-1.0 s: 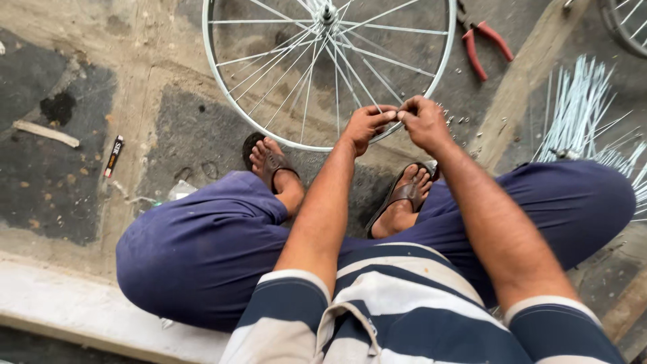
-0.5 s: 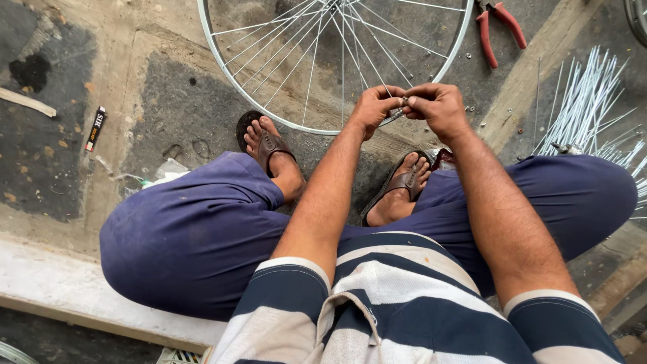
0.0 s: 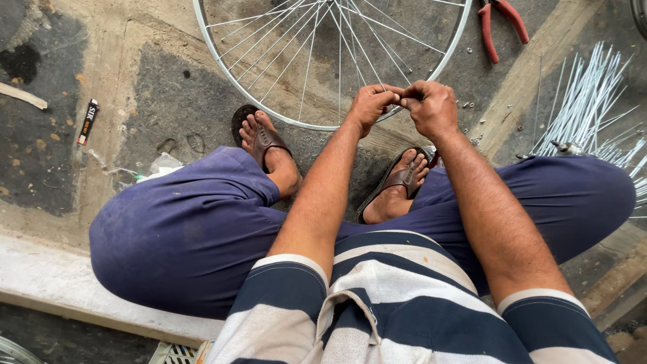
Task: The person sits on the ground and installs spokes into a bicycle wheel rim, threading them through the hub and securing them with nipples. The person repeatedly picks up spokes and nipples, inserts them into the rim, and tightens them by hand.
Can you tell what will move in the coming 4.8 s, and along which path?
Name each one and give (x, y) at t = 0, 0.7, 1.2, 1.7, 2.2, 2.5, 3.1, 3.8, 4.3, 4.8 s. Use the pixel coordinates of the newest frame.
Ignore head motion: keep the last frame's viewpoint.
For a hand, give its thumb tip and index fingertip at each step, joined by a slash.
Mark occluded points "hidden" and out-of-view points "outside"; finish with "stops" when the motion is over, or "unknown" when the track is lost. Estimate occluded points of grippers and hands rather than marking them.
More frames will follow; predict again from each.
silver spoked bicycle wheel: (333, 6) outside outside outside outside outside outside (337, 22) stops
small metal spoke nipple: (400, 99) (432, 98) (428, 99) outside hidden hidden hidden (441, 100) (434, 95) (436, 94)
left hand: (395, 98)/(402, 93) (399, 91)/(394, 90) (407, 90)/(402, 89) (390, 101)/(385, 97) (395, 106)/(390, 102) (393, 104)/(388, 102) (393, 97)/(390, 97) (425, 75)/(413, 74) stops
right hand: (404, 99)/(406, 96) (440, 104)/(444, 91) (435, 105)/(438, 95) outside (481, 117)/(493, 100) (484, 113)/(492, 100) (484, 111)/(487, 105) (445, 100)/(460, 94) (433, 95)/(452, 93) (434, 93)/(451, 94)

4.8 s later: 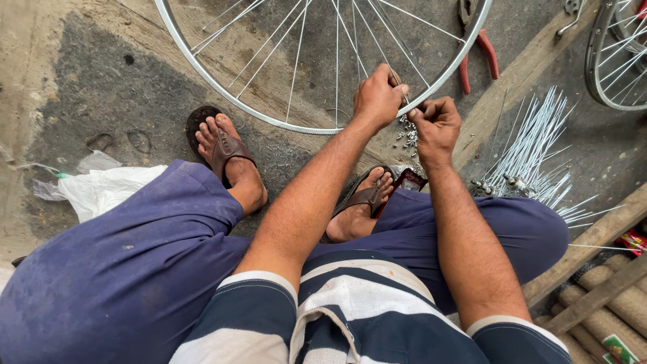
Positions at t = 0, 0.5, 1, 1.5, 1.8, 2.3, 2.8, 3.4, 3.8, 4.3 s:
silver spoked bicycle wheel: (323, 10) outside outside outside outside outside outside outside outside outside
left hand: (405, 87)/(395, 87) (404, 96)/(393, 93) (406, 113)/(414, 103) (406, 113)/(415, 102) (410, 118)/(416, 101) (393, 115)/(406, 101) (397, 100)/(406, 88) (389, 88)/(397, 79) (389, 86)/(398, 77) (405, 67)/(404, 52)
right hand: (412, 109)/(428, 114) (411, 115)/(415, 110) (407, 117)/(407, 111) (402, 123)/(404, 115) (399, 122)/(401, 114) (395, 122)/(395, 117) (384, 108)/(388, 99) (383, 102)/(386, 97) (390, 102)/(388, 95) (387, 82)/(382, 77)

